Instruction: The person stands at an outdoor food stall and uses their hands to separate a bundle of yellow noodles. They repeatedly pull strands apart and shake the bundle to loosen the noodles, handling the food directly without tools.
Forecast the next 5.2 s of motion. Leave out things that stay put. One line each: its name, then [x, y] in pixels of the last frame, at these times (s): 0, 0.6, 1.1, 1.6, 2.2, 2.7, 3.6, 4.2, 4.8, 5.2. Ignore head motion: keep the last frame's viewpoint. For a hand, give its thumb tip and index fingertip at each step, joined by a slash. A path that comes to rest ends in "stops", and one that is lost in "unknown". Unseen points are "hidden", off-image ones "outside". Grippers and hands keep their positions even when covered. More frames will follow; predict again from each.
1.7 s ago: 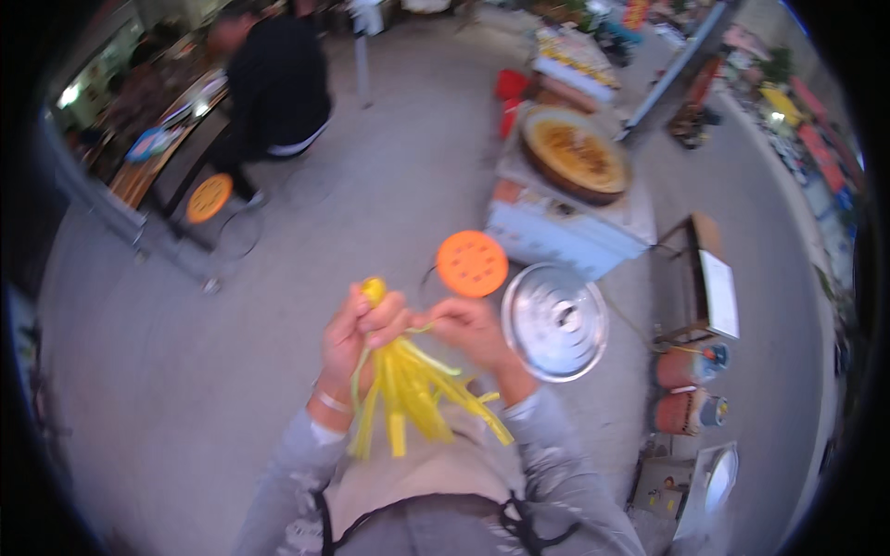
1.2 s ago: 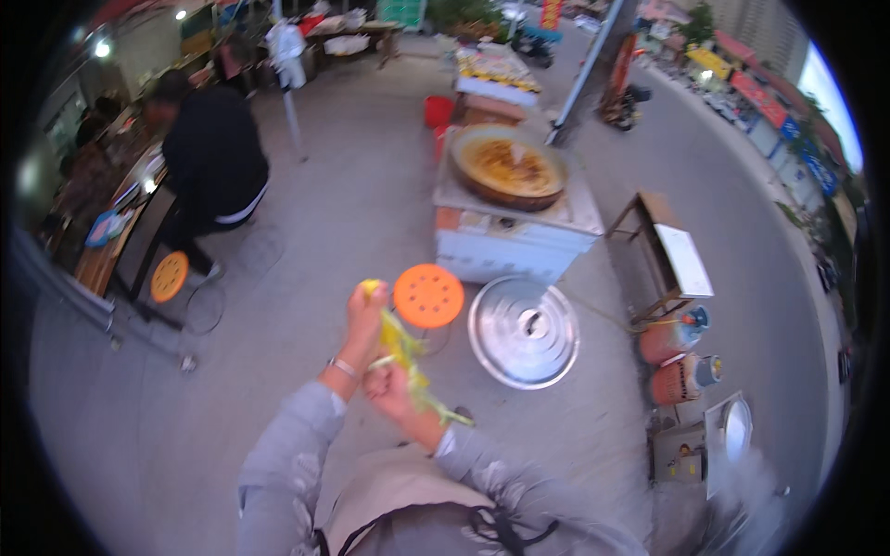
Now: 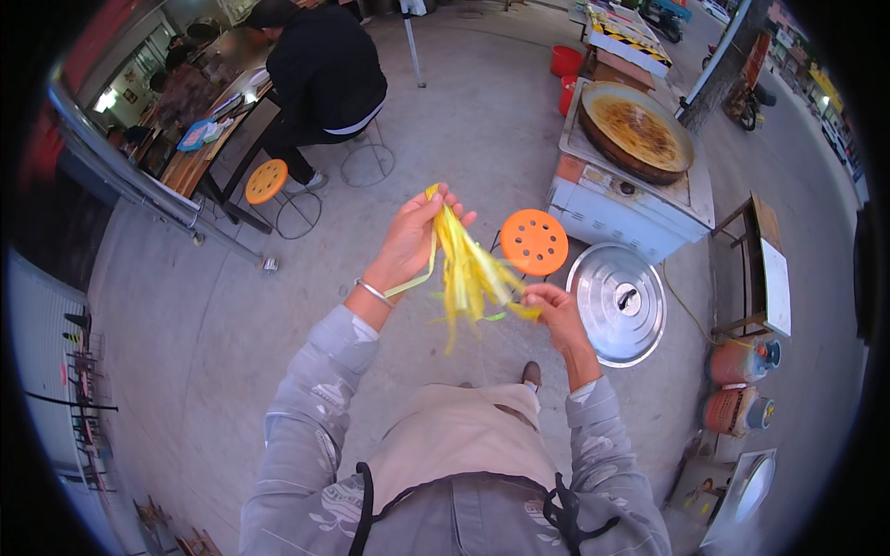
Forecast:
bundle of yellow strips: [462, 261] [430, 305] [448, 297] [482, 266] [486, 367] [467, 324] [522, 298] [473, 322] [473, 261] [507, 360]
left hand: [438, 193]/[447, 190] [421, 249]/[418, 259] [444, 253]/[456, 259] [465, 237]/[474, 230] [487, 312]/[476, 327] [471, 293]/[476, 277] [481, 267]/[488, 250] [464, 295]/[466, 276] [455, 254]/[457, 237] [489, 308]/[509, 293]
right hand: [530, 297]/[525, 293] [501, 292]/[491, 288] [545, 268]/[533, 278] [467, 320]/[456, 333] [501, 309]/[493, 310] [524, 288]/[529, 305] [458, 356]/[453, 373] [520, 291]/[537, 305] [476, 319]/[481, 343] [512, 295]/[508, 302]

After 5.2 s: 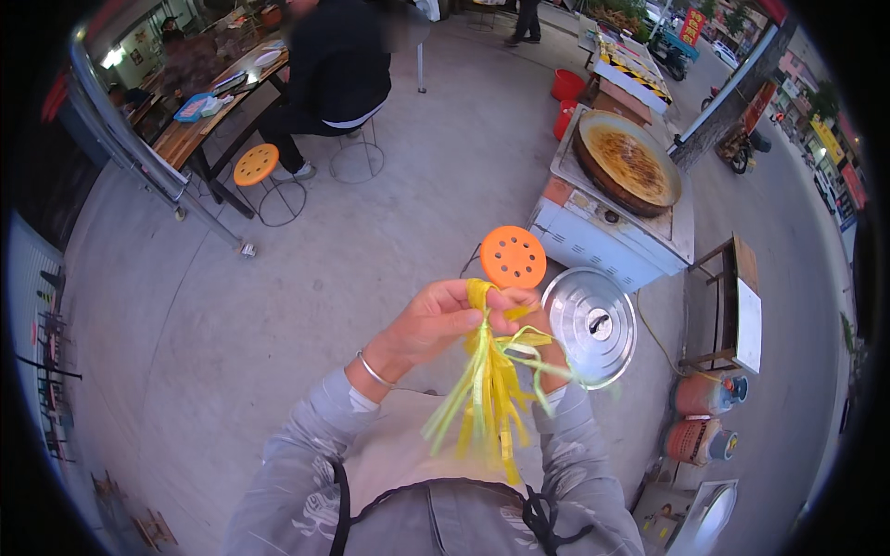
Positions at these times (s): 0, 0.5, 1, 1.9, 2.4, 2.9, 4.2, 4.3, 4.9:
bundle of yellow strips: [488, 368] [465, 349] [469, 359] [462, 416] [464, 399] [464, 398] [484, 347] [485, 349] [468, 382]
left hand: [478, 316]/[499, 303] [465, 314]/[465, 302] [465, 320]/[469, 306] [452, 397]/[458, 390] [449, 359]/[455, 353] [447, 358]/[452, 346] [463, 350]/[467, 334] [462, 353]/[465, 336] [450, 344]/[452, 339]
right hand: [497, 307]/[493, 313] [510, 323]/[500, 328] [481, 334]/[484, 310] [467, 387]/[466, 379] [466, 374]/[459, 364] [466, 365]/[464, 356] [478, 352]/[481, 335] [477, 351]/[483, 332] [468, 358]/[470, 342]

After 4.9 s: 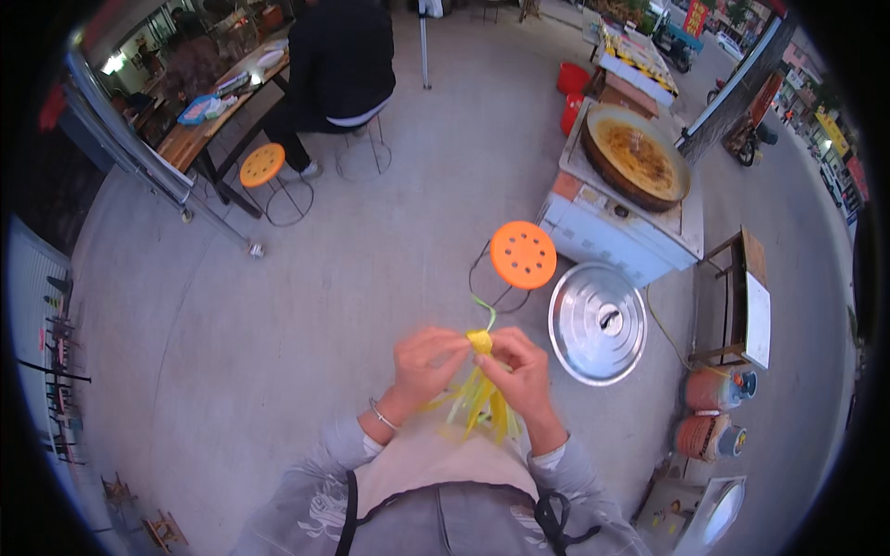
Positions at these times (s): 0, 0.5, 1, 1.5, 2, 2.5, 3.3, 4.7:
bundle of yellow strips: [480, 382] [473, 376] [465, 374] [469, 368] [473, 362] [479, 367] [474, 360] [429, 351]
left hand: [462, 345]/[463, 340] [455, 344]/[458, 334] [455, 337]/[451, 333] [454, 337]/[448, 331] [455, 341]/[461, 336] [445, 333]/[457, 334] [396, 272]/[423, 285] [363, 287]/[379, 309]
right hand: [480, 358]/[481, 342] [468, 354]/[472, 334] [467, 345]/[471, 328] [469, 351]/[474, 334] [472, 354]/[476, 339] [483, 348]/[487, 335] [471, 370]/[465, 359] [460, 372]/[461, 359]

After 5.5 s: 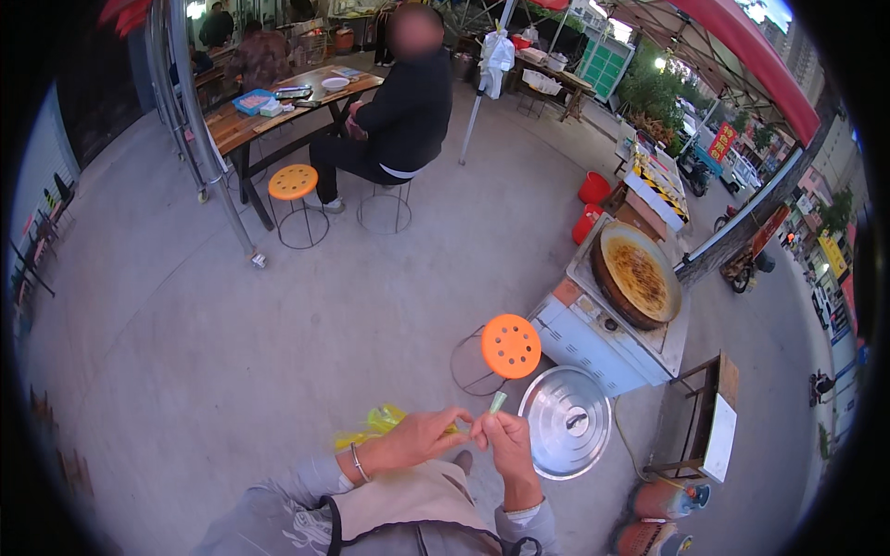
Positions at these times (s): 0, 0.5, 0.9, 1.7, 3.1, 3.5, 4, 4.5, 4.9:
bundle of yellow strips: [389, 421] [392, 429] [454, 437] [453, 441] [486, 457] [467, 458] [409, 441] [403, 437] [398, 435]
left hand: [464, 437]/[463, 430] [463, 441]/[456, 435] [460, 450]/[453, 436] [445, 450]/[460, 441] [419, 436]/[434, 403] [484, 470]/[496, 455] [487, 466]/[488, 458] [484, 456]/[488, 452] [475, 462]/[478, 456]
right hand: [486, 420]/[472, 433] [509, 416]/[501, 441] [529, 408]/[517, 435] [549, 412]/[537, 443] [534, 434]/[529, 457] [527, 450]/[516, 473] [531, 447]/[527, 470] [517, 440]/[511, 463] [513, 445]/[509, 468]

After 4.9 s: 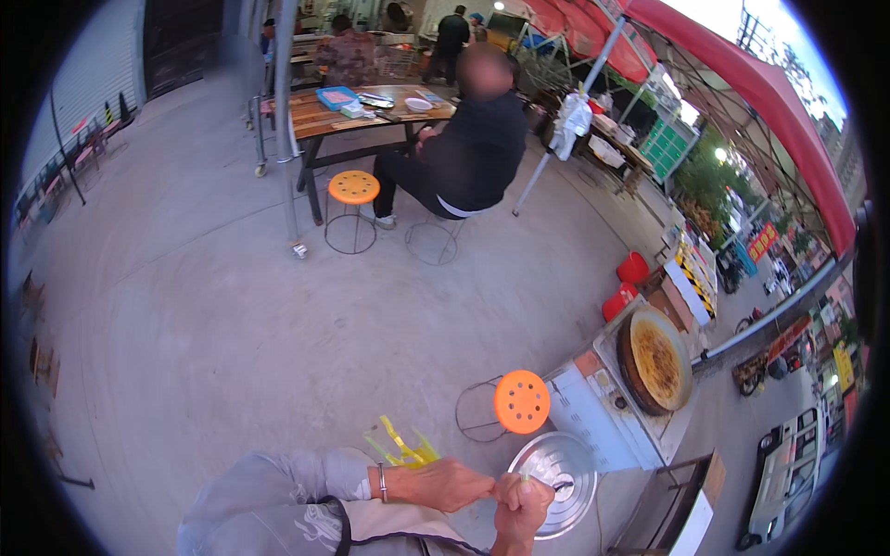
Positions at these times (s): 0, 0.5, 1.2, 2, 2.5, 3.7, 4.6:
bundle of yellow strips: [417, 455] [430, 459] [468, 473] [509, 475] [507, 470] [454, 430] [432, 400]
left hand: [481, 495]/[484, 490] [474, 493]/[478, 481] [445, 474]/[444, 469] [451, 472]/[448, 463] [428, 448]/[440, 432] [448, 387]/[460, 392] [409, 333]/[414, 339]
right hand: [528, 484]/[515, 506] [539, 480]/[518, 499] [548, 488]/[524, 509] [614, 489]/[604, 503] [569, 467]/[555, 483] [456, 455]/[470, 435] [469, 407]/[465, 401]

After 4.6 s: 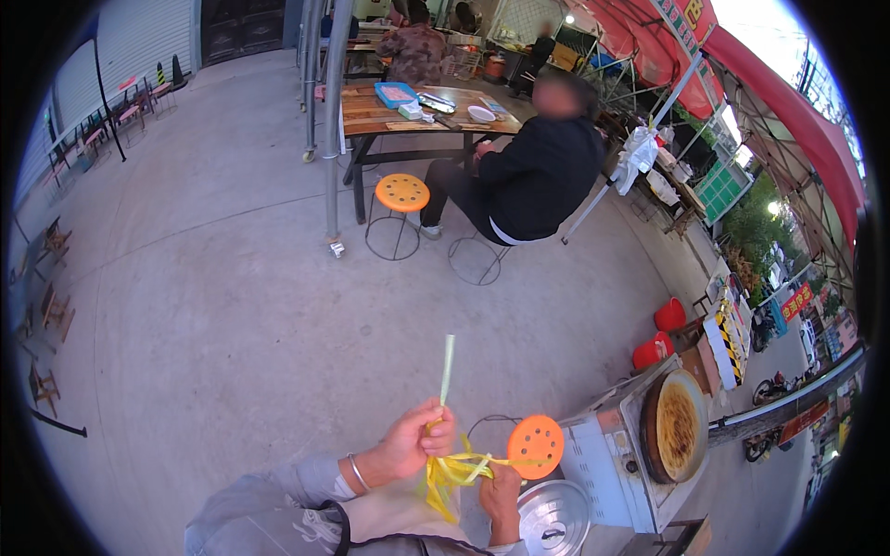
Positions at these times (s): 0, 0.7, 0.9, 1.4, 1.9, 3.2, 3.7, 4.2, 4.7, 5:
bundle of yellow strips: [448, 470] [525, 353] [539, 343] [557, 284] [622, 249] [669, 225] [675, 235] [706, 251] [708, 263] [714, 243]
left hand: [438, 409]/[443, 417] [536, 311]/[534, 318] [559, 298]/[557, 304] [582, 239]/[580, 244] [633, 233]/[631, 236] [676, 212]/[676, 214] [684, 215]/[684, 216] [711, 246]/[711, 246] [718, 246]/[718, 246] [721, 252]/[719, 252]
right hand: [484, 472]/[482, 466] [523, 368]/[526, 348] [528, 352]/[525, 342] [572, 355]/[571, 345] [616, 256]/[618, 251] [665, 235]/[665, 233] [679, 274]/[678, 273] [703, 256]/[704, 253] [703, 287]/[704, 284] [718, 271]/[719, 272]

